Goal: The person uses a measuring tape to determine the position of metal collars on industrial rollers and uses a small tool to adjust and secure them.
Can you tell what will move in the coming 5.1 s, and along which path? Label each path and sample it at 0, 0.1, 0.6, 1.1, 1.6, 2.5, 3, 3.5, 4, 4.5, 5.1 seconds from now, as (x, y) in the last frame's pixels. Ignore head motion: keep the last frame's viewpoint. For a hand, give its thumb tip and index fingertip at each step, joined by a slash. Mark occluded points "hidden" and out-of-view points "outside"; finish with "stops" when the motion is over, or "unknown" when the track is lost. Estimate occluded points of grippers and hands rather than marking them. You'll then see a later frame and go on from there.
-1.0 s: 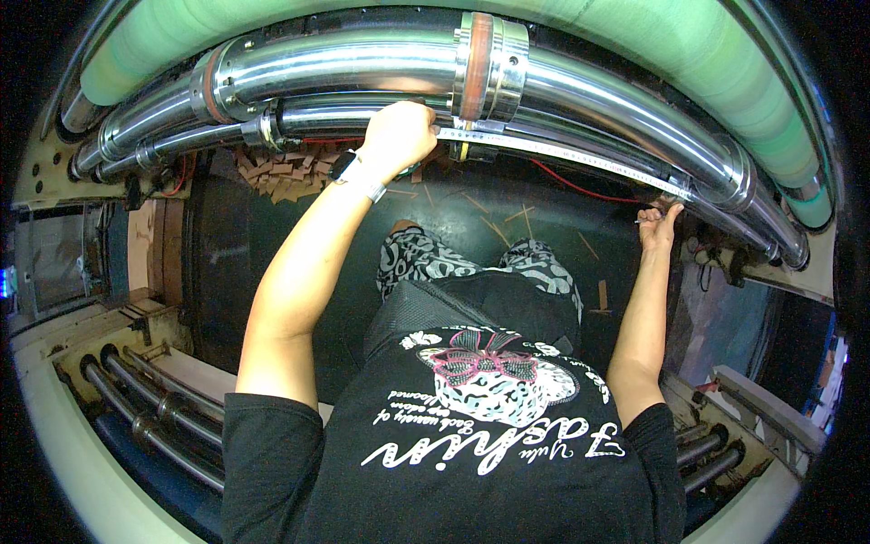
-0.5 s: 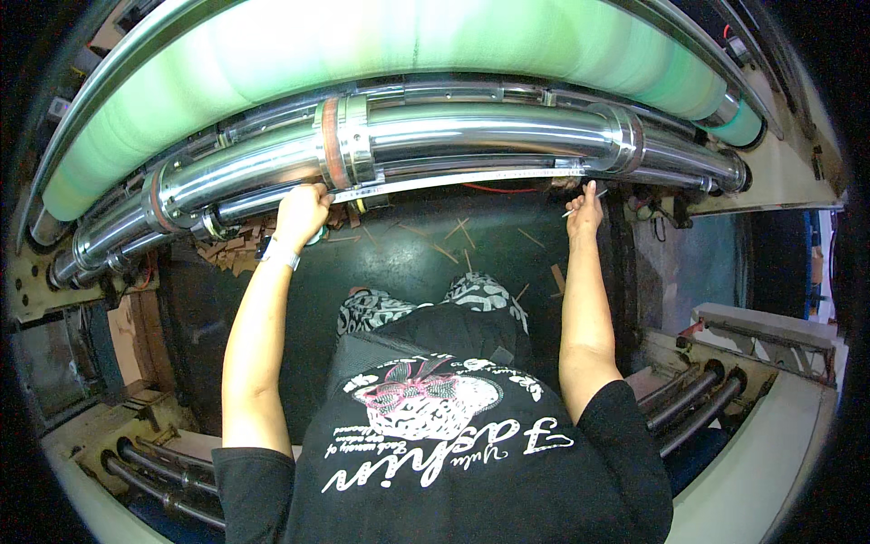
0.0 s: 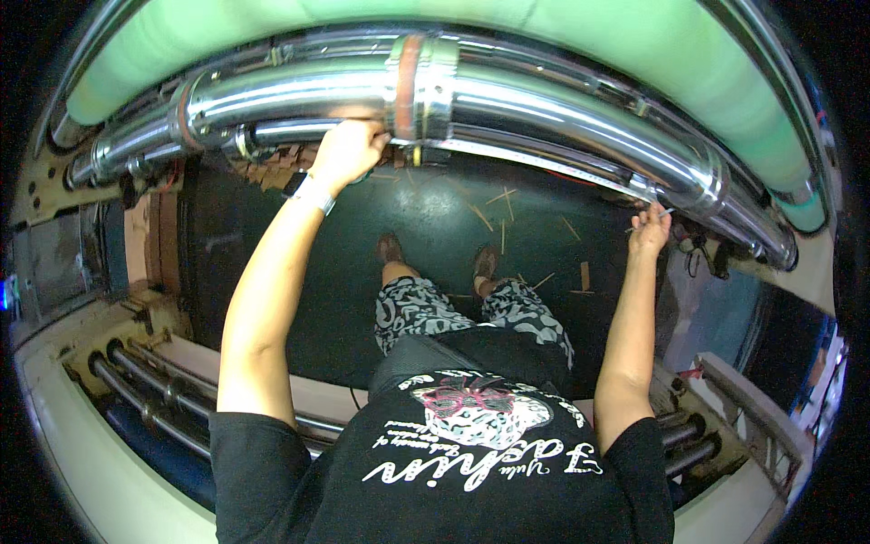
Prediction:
measuring tape: (523, 156) (518, 157) (524, 153) (499, 152) (496, 153) (505, 155) (503, 155) (504, 147) (490, 148) (486, 151) (482, 145)
small metal hex key: (635, 228) (637, 228) (640, 221) (613, 226) (611, 221) (614, 260) (619, 217) (618, 224) (596, 264) (588, 272) (588, 208)
left hand: (385, 139)/(376, 138) (390, 142)/(382, 139) (409, 143)/(396, 141) (406, 143)/(399, 135) (406, 141)/(391, 139) (394, 144)/(376, 145) (373, 139)/(362, 123) (393, 135)/(361, 131) (387, 136)/(381, 124) (388, 136)/(370, 132) (390, 133)/(371, 136)
right hand: (653, 202)/(655, 203) (656, 202)/(659, 207) (658, 196)/(658, 200) (651, 200)/(627, 196) (653, 200)/(621, 198) (637, 226)/(624, 229) (639, 184)/(639, 191) (651, 191)/(639, 196) (617, 228)/(605, 239) (608, 231)/(597, 243) (634, 188)/(613, 183)

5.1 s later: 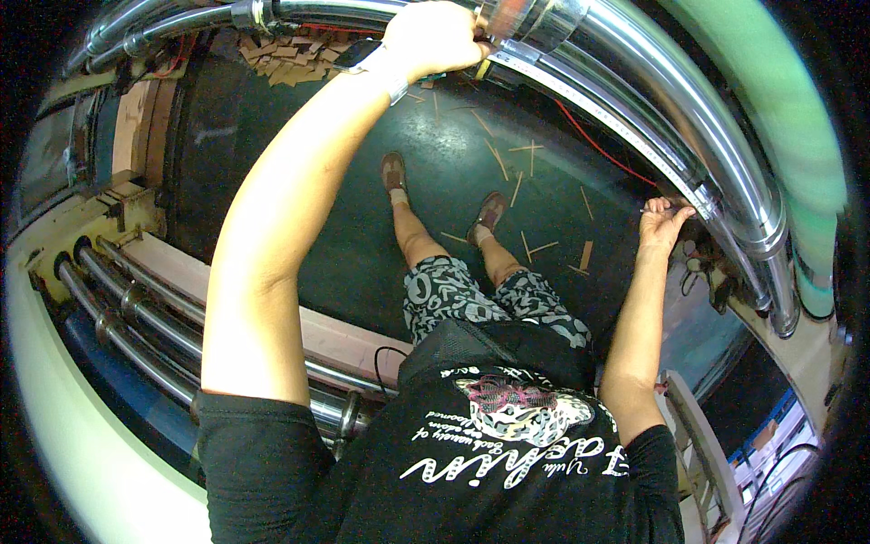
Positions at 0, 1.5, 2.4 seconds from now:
measuring tape: (598, 109) (597, 108) (472, 201)
small metal hex key: (646, 211) (649, 212) (695, 239)
left hand: (491, 51)/(460, 46) (486, 50)/(460, 47) (440, 185)/(397, 179)
right hand: (697, 211)/(678, 198) (697, 213)/(682, 199) (692, 246)/(686, 242)

